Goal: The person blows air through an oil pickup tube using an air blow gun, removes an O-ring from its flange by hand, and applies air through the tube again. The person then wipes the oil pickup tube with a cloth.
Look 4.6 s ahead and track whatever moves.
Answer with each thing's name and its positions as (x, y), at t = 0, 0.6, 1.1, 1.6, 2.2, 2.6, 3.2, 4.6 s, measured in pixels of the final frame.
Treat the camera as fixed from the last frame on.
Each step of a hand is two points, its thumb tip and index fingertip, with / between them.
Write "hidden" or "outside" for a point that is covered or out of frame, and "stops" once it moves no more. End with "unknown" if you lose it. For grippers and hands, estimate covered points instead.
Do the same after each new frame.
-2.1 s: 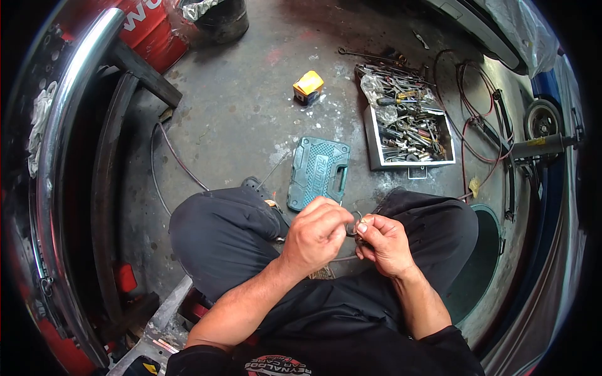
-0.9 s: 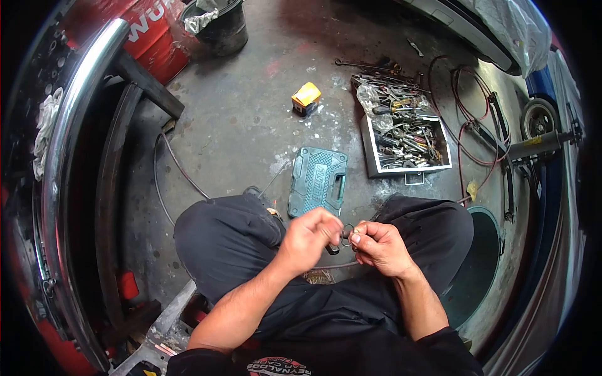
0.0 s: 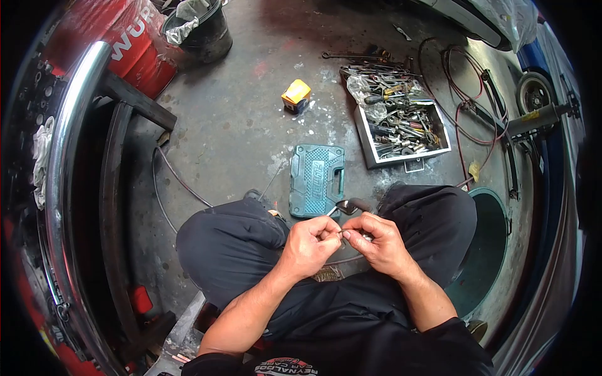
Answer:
metal oil pickup tube: (356, 211) (361, 234) (369, 229) (362, 238) (381, 216) (366, 219) (367, 194) (373, 178)
small dark O-ring: (341, 232) (350, 221) (358, 216) (350, 226) (381, 199) hidden hidden hidden
left hand: (335, 236)/(338, 235) (347, 228)/(351, 225) (353, 230)/(352, 215) (341, 228)/(345, 224) (376, 195)/(374, 195) (317, 177)/(316, 171) (222, 191)/(231, 163) (209, 219)/(210, 203)
right hand: (348, 233)/(345, 224) (361, 215)/(355, 212) (368, 207)/(363, 209) (362, 217)/(359, 222) (393, 193)/(388, 199) (374, 212)/(373, 209) (446, 184)/(413, 183) (453, 170)/(411, 165)

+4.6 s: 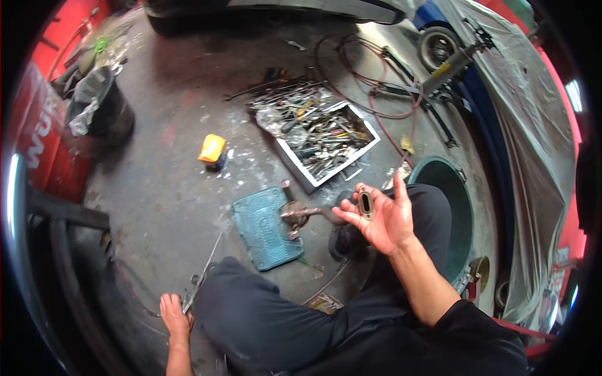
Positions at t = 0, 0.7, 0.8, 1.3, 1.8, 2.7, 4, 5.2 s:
metal oil pickup tube: (325, 212) (310, 208) (312, 201) (364, 280) (358, 296) (380, 301) (380, 301) (359, 331)
white cloth rag: hidden hidden hidden hidden hidden (331, 335) (372, 305) (330, 305)
left hand: (187, 310)/(180, 295) (175, 305)/(171, 299) (122, 310)/(115, 303) unknown
right hand: (401, 173)/(359, 188) (399, 161)/(362, 158) (396, 158)/(361, 161) (437, 219)/(402, 258) (359, 226)/(359, 258) (342, 336)/(279, 336) (343, 306)/(351, 297) (331, 307)/(309, 287)

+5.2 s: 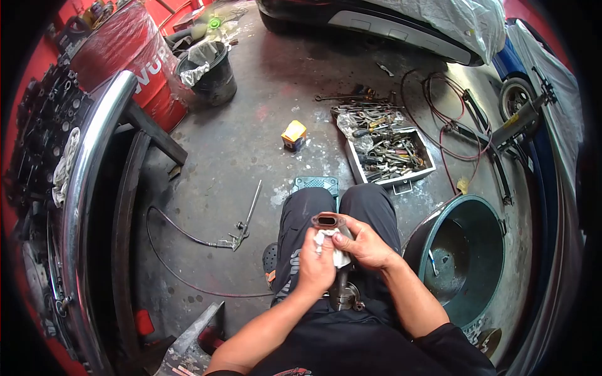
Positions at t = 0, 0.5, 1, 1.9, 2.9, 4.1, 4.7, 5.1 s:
metal oil pickup tube: (342, 271) (362, 259) (358, 263) (359, 263) (365, 267) (353, 263) stops
white cloth rag: (332, 248) (328, 246) (335, 240) (340, 242) (352, 247) (333, 243) (331, 246) (324, 246)
left hand: (330, 236)/(327, 230) (307, 237)/(301, 231) (328, 257)/(323, 229) (338, 211)/(339, 207) (354, 214)/(358, 209) (342, 210)/(345, 206) (330, 216)/(339, 208) (316, 221)/(321, 213)
right hand: (331, 238)/(322, 220) (350, 226)/(353, 224) (352, 225)/(353, 219) (343, 234)/(343, 229) (343, 235)/(342, 226) (334, 233)/(335, 222) stops

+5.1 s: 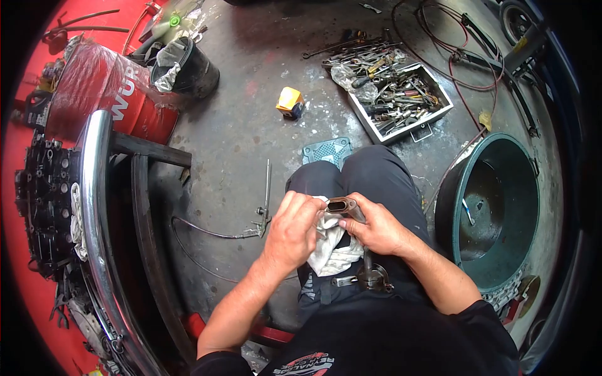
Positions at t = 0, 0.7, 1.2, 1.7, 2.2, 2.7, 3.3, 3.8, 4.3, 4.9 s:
metal oil pickup tube: (366, 252) (370, 254) (372, 258) (373, 263) (377, 260) (366, 256) (372, 237) (366, 233) (401, 235) (406, 234)
white cloth rag: (330, 246) (341, 256) (353, 258) (364, 256) (328, 237) (318, 240) (341, 229) stops
long-nozzle air blow gun with hose: (263, 218) (263, 218) (263, 218) (263, 218) (263, 218) (263, 218) (263, 218) (238, 213) (141, 297) outside
left hand: (319, 214)/(321, 205) (333, 219)/(344, 209) (350, 209)/(350, 206) (345, 201)/(342, 202) (286, 192)/(283, 193) (347, 236)/(345, 227) (255, 231)/(253, 218) (246, 242)/(240, 225) (198, 303)/(191, 284) (227, 369)/(219, 353)
right hand: (341, 223)/(342, 209) (345, 222)/(347, 208) (347, 220)/(349, 204) (350, 222)/(349, 202) (352, 225)/(354, 207) (354, 228)/(347, 206) (374, 212)/(373, 183) (361, 200)/(359, 177) (401, 186)/(393, 145) (405, 184)/(400, 149)

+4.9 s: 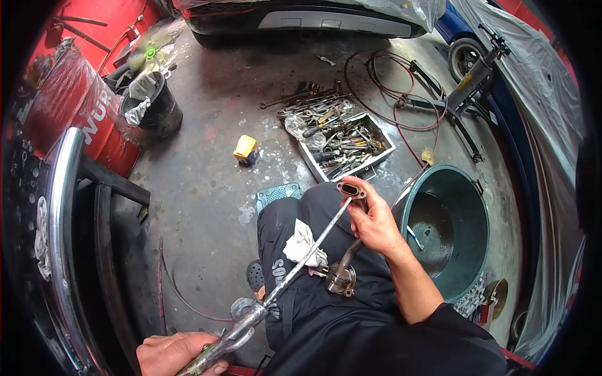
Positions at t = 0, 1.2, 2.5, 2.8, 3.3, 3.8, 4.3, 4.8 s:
metal oil pickup tube: (355, 246) (348, 248) (355, 248) (344, 252) (385, 189) (378, 195) (386, 190) (382, 195)
long-nozzle air blow gun with hose: (252, 317) (249, 335) (252, 312) (255, 314) (176, 146) (208, 211) (228, 277) (295, 298)
left hand: (220, 362)/(213, 341) outside/(202, 355) (228, 356)/(211, 340) (231, 356)/(207, 341) (95, 296)/(111, 247) (178, 300)/(172, 277) (220, 341)/(208, 315) (281, 332)/(271, 324)
right hand: (350, 207)/(344, 180) (343, 218)/(331, 193) (367, 189)/(342, 198) (360, 186)/(334, 199) (357, 94)/(342, 129) (342, 133)/(336, 151) (359, 128)/(352, 142) (347, 135)/(342, 146)

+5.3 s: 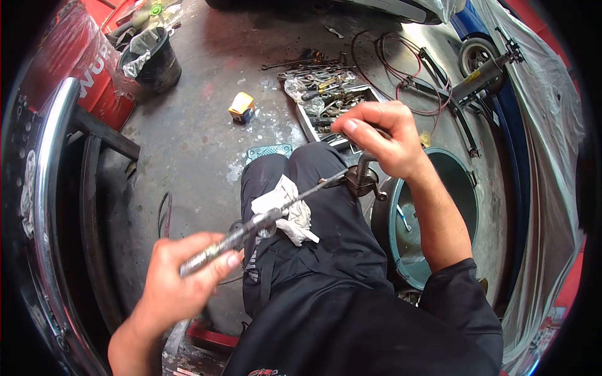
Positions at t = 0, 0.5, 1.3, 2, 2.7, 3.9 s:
metal oil pickup tube: (367, 160) (358, 169) (382, 150) (384, 152) (379, 149) (375, 151)
long-nozzle air blow gun with hose: (259, 224) (237, 182) (277, 277) (273, 275) (262, 264) (277, 302)
left hand: (238, 260)/(233, 254) (213, 205)/(215, 217) (256, 309)/(247, 297) (254, 311)/(243, 299) (242, 296)/(235, 286) (251, 337)/(246, 318)
right hand: (346, 125)/(339, 127) (356, 146)/(337, 143) (377, 87)/(370, 92) (375, 81)/(367, 86) (373, 79)/(365, 84) (345, 73)/(342, 77)

